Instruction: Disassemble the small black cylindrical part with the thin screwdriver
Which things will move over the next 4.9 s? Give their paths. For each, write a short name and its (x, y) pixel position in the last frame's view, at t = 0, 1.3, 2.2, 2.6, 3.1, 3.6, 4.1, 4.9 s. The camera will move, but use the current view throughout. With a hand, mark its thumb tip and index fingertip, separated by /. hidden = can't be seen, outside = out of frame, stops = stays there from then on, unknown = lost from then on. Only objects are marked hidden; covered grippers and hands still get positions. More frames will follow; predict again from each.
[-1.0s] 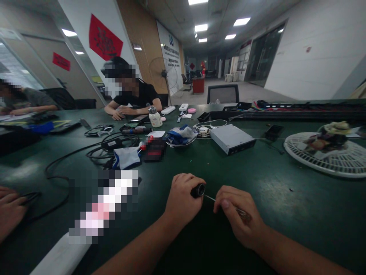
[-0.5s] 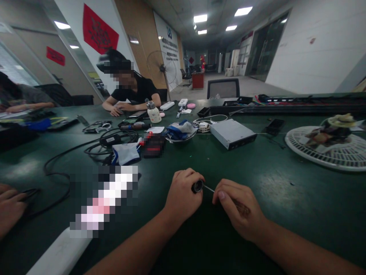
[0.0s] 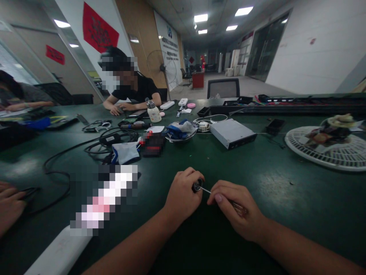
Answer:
black cylindrical part: (197, 186) (199, 188) (198, 189) (197, 189) (199, 188) (196, 183) (196, 179) (203, 181)
thin screwdriver with amber handle: (226, 201) (230, 200) (230, 202) (228, 197) (228, 199) (235, 182) (222, 183) (231, 181)
left hand: (196, 188)/(204, 185) (197, 189)/(204, 189) (196, 192)/(202, 190) (197, 191)/(202, 190) (198, 191)/(203, 190) (193, 187)/(199, 179) (194, 182)/(200, 175) (199, 182)/(210, 172)
right hand: (215, 198)/(211, 209) (219, 192)/(216, 208) (220, 193)/(217, 211) (219, 192)/(214, 207) (216, 194)/(214, 208) (223, 181)/(218, 187) (217, 193)/(213, 190) (216, 185)/(224, 187)

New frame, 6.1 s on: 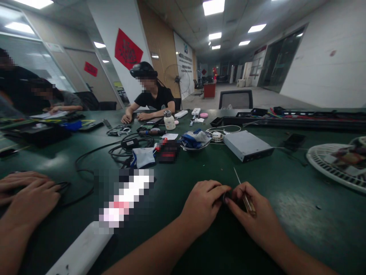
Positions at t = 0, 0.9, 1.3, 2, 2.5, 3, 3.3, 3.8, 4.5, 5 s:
black cylindrical part: (222, 198) (211, 192) (211, 196) (212, 194) (213, 196) (213, 196) (213, 196) (214, 196) (212, 193) (214, 190)
thin screwdriver with amber handle: (244, 193) (252, 212) (244, 215) (247, 209) (247, 213) (247, 211) (245, 215) (249, 212) (253, 199) (241, 195)
small round cap insert: (239, 208) (239, 208) (239, 208) (239, 208) (239, 208) (239, 208) (239, 208) (239, 208) (239, 208) (235, 200)
left hand: (222, 200)/(231, 191) (208, 194)/(215, 187) (210, 195)/(216, 192) (211, 195)/(217, 193) (211, 196)/(217, 193) (211, 195)/(217, 193) (211, 194)/(218, 193) (212, 195)/(221, 193) (210, 194)/(220, 187) (213, 195)/(220, 184)
right hand: (229, 200)/(237, 201) (257, 207)/(234, 211) (238, 206)/(226, 215) (240, 202)/(229, 213) (238, 203)/(230, 214) (238, 202)/(231, 215) (235, 206)/(229, 218) (239, 202)/(234, 217) (242, 195)/(236, 199) (233, 202)/(236, 204)

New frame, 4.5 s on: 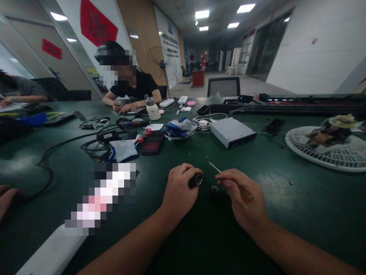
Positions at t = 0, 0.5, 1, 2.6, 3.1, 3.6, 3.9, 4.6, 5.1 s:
thin screwdriver with amber handle: (233, 182) (224, 179) (231, 176) hidden hidden (240, 216) (233, 177) (228, 183) (226, 186)
small round cap insert: (214, 189) (212, 184) (210, 179) (203, 177) (204, 178) (202, 176) (199, 176) (200, 179) (200, 179)
right hand: (223, 179)/(217, 184) (215, 187)/(218, 188) (213, 183)/(224, 186) unknown

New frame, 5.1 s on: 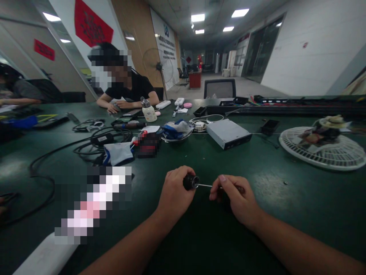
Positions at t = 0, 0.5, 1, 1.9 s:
thin screwdriver with amber handle: (222, 188) (224, 188) (223, 189) (230, 188)
small round cap insert: (196, 182) (197, 181) (197, 183) (204, 198)
right hand: (219, 175)/(212, 193) (219, 175)/(213, 195) (219, 176)/(215, 197) (222, 178)/(220, 194)

